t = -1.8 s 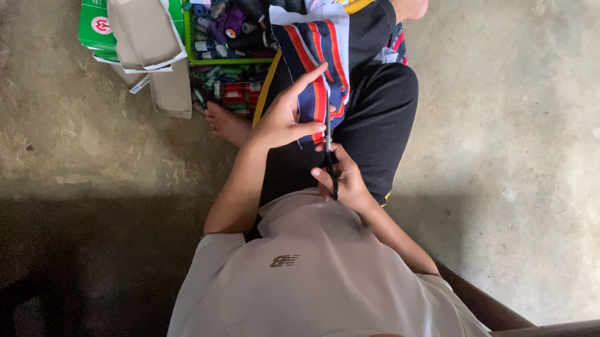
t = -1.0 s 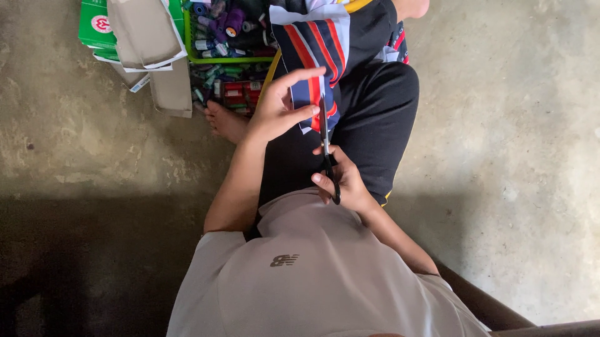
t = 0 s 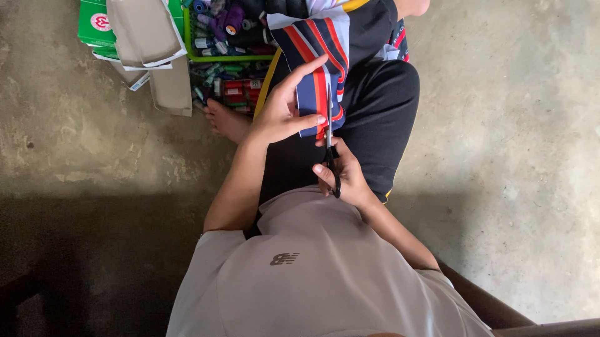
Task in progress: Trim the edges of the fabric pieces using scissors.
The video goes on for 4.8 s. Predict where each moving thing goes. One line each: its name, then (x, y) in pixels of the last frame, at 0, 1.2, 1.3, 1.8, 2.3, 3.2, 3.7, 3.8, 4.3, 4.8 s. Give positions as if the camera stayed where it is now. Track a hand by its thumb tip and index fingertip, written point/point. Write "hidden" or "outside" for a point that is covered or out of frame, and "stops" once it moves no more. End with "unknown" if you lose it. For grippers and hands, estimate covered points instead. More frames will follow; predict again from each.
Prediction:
black-handled scissors: (329, 142) (328, 143) (328, 143) (331, 146) (330, 145) (331, 145) (331, 145) (331, 145) (329, 146) (354, 125)
left hand: (327, 118)/(325, 60) (326, 120)/(324, 61) (326, 121)/(325, 61) (327, 128)/(325, 60) (324, 138)/(320, 60) (322, 140)/(320, 64) (318, 146)/(326, 74) (317, 146)/(325, 75) (316, 142)/(324, 73) (328, 121)/(334, 100)
right hand: (314, 165)/(318, 148) (312, 166)/(317, 148) (312, 166)/(317, 148) (315, 170)/(318, 149) (315, 169)/(317, 147) (316, 167)/(318, 144) (318, 170)/(318, 147) (318, 171)/(317, 148) (316, 171)/(317, 145) (322, 139)/(355, 113)

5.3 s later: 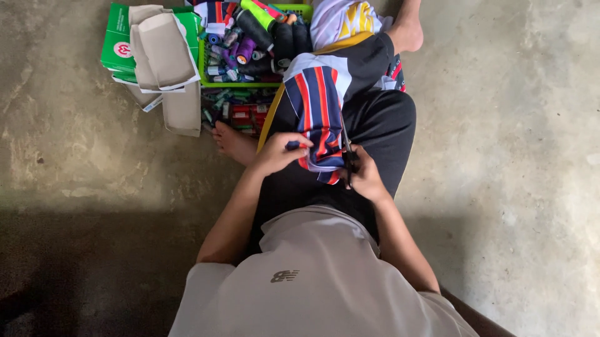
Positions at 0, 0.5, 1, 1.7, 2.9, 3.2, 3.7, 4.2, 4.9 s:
black-handled scissors: (348, 150) (354, 89) (360, 125) (373, 136) (367, 158) (377, 152) (352, 166) (370, 163) (370, 163)
navy, red and white striped fabric: (319, 114) (328, 78) (327, 116) (321, 114) (322, 122) (322, 120) (321, 102) (342, 96) (351, 96)
left hand: (306, 152)/(313, 145) (345, 100)/(350, 75) (322, 173)/(334, 170) (310, 156)/(318, 141) (298, 139)/(312, 128) (306, 125)/(320, 114) (311, 74)/(325, 50) (346, 74)/(357, 25) (365, 108)/(376, 40)
right hand: (338, 173)/(340, 152) (329, 110)/(346, 86) (340, 134)/(350, 127) (351, 144)/(367, 130) (365, 194)/(367, 152) (366, 180)/(372, 139) (358, 203)/(345, 152) (372, 205)/(364, 146) (375, 204)/(358, 147)

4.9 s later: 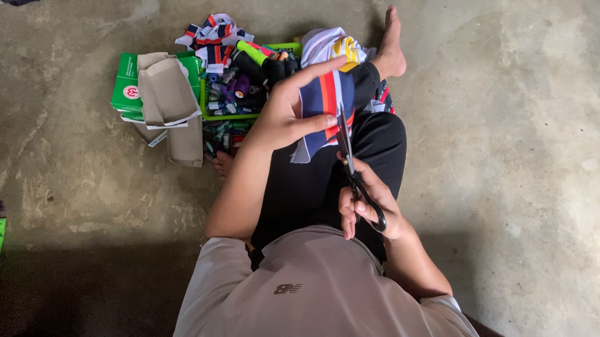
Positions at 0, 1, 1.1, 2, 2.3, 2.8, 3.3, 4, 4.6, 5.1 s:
black-handled scissors: (352, 168) (351, 162) (351, 163) (346, 163) (344, 164) (348, 177) (371, 154) (434, 99) (354, 154) (354, 161)
navy, red and white striped fabric: (326, 109) (335, 121) (335, 122) (331, 120) (330, 121) (325, 112) (334, 182) (333, 82) (318, 140) (309, 136)
left hand: (338, 117)/(343, 60) (345, 139)/(347, 71) (345, 142)/(350, 73) (342, 147)/(345, 74) (342, 147)/(344, 74) (332, 115)/(324, 63) (337, 159)/(347, 149) (315, 104)/(321, 89) (300, 146)/(309, 136) (305, 140)/(316, 129)
right hand: (357, 205)/(341, 156) (347, 196)/(345, 150) (348, 198)/(347, 152) (342, 200)/(343, 154) (339, 199)/(343, 154) (330, 205)/(349, 164) (346, 174)/(363, 147) (385, 124)/(431, 89) (352, 185)/(356, 152) (352, 193)/(352, 154)

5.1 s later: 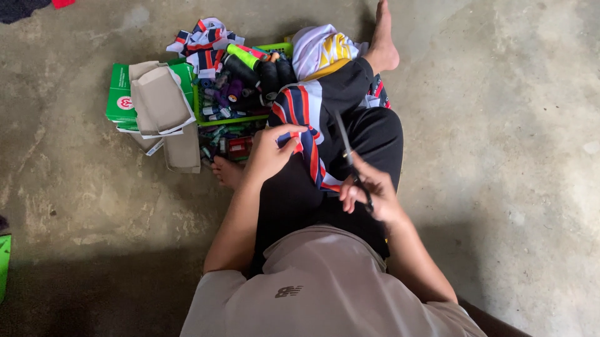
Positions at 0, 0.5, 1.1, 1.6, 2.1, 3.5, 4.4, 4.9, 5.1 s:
black-handled scissors: (350, 159) (336, 174) (370, 174) (383, 155) (448, 136) (390, 172) (375, 178) (367, 173) (367, 170)
navy, red and white striped fabric: (304, 136) (307, 134) (329, 151) (349, 180) (376, 135) (351, 144) (349, 126) (353, 128) (359, 134)
left hand: (300, 140)/(310, 129) (298, 140)/(311, 125) (323, 141)/(329, 118) (329, 175)/(339, 161) (348, 147)/(352, 124) (354, 133)/(367, 103) (351, 110)/(358, 76) (357, 130)/(363, 75) (361, 140)/(370, 80)
right hand: (349, 191)/(347, 152) (335, 196)/(330, 167) (353, 206)/(371, 160) (360, 183)/(376, 151) (407, 163)/(444, 131) (380, 213)/(389, 161) (376, 216)/(371, 165) (371, 210)/(362, 162) (369, 209)/(366, 159)

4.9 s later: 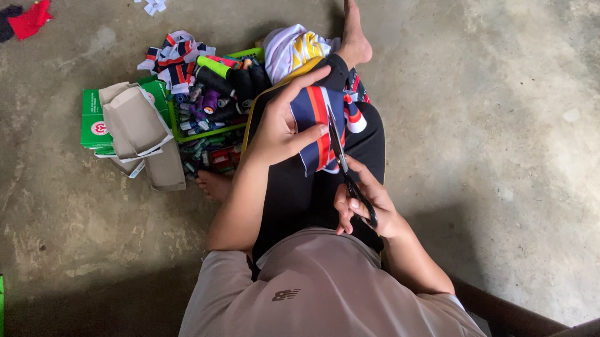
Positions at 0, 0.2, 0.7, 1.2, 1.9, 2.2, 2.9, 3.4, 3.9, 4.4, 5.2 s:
black-handled scissors: (344, 167) (344, 163) (343, 164) (342, 165) (340, 168) (339, 169) (386, 143) (413, 128) (386, 163) (361, 160) (356, 169)
navy, red and white striped fabric: (322, 124) (328, 129) (329, 127) (328, 129) (327, 131) (326, 131) (345, 150) (342, 160) (340, 127) (338, 144) (332, 117)
left hand: (326, 125)/(322, 69) (332, 134)/(330, 73) (334, 143)/(333, 74) (333, 147)/(332, 76) (329, 149)/(327, 78) (327, 150)/(325, 77) (345, 187)/(362, 162) (312, 136)/(322, 116) (323, 151)/(331, 136) (330, 128)/(332, 99) (336, 137)/(343, 79)
right hand: (353, 203)/(339, 156) (351, 202)/(342, 153) (348, 205)/(341, 154) (344, 206)/(341, 157) (338, 205)/(339, 158) (335, 205)/(338, 158) (347, 175)/(370, 150) (389, 135)/(412, 121) (387, 188)/(378, 153) (359, 192)/(355, 149) (362, 207)/(352, 159)

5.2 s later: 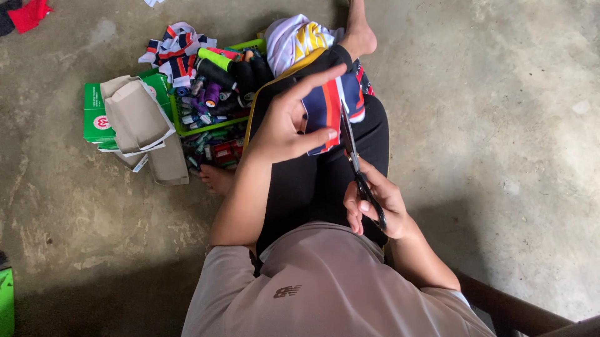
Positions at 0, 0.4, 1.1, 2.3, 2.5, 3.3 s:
black-handled scissors: (356, 165) (351, 160) (349, 161) (355, 156) (350, 147) (384, 134)
navy, red and white striped fabric: (332, 110) (338, 133) (333, 125) (325, 128) (322, 161) (312, 123)
left hand: (336, 132)/(343, 71) (336, 140)/(340, 80) (334, 141)/(332, 80) (329, 146)/(336, 131) (328, 178)/(338, 170) (309, 154)/(315, 153)
right hand: (362, 203)/(352, 154) (356, 202)/(343, 148) (347, 202)/(342, 149) (322, 176)/(354, 145) (330, 175)/(345, 145) (352, 138)/(370, 109)

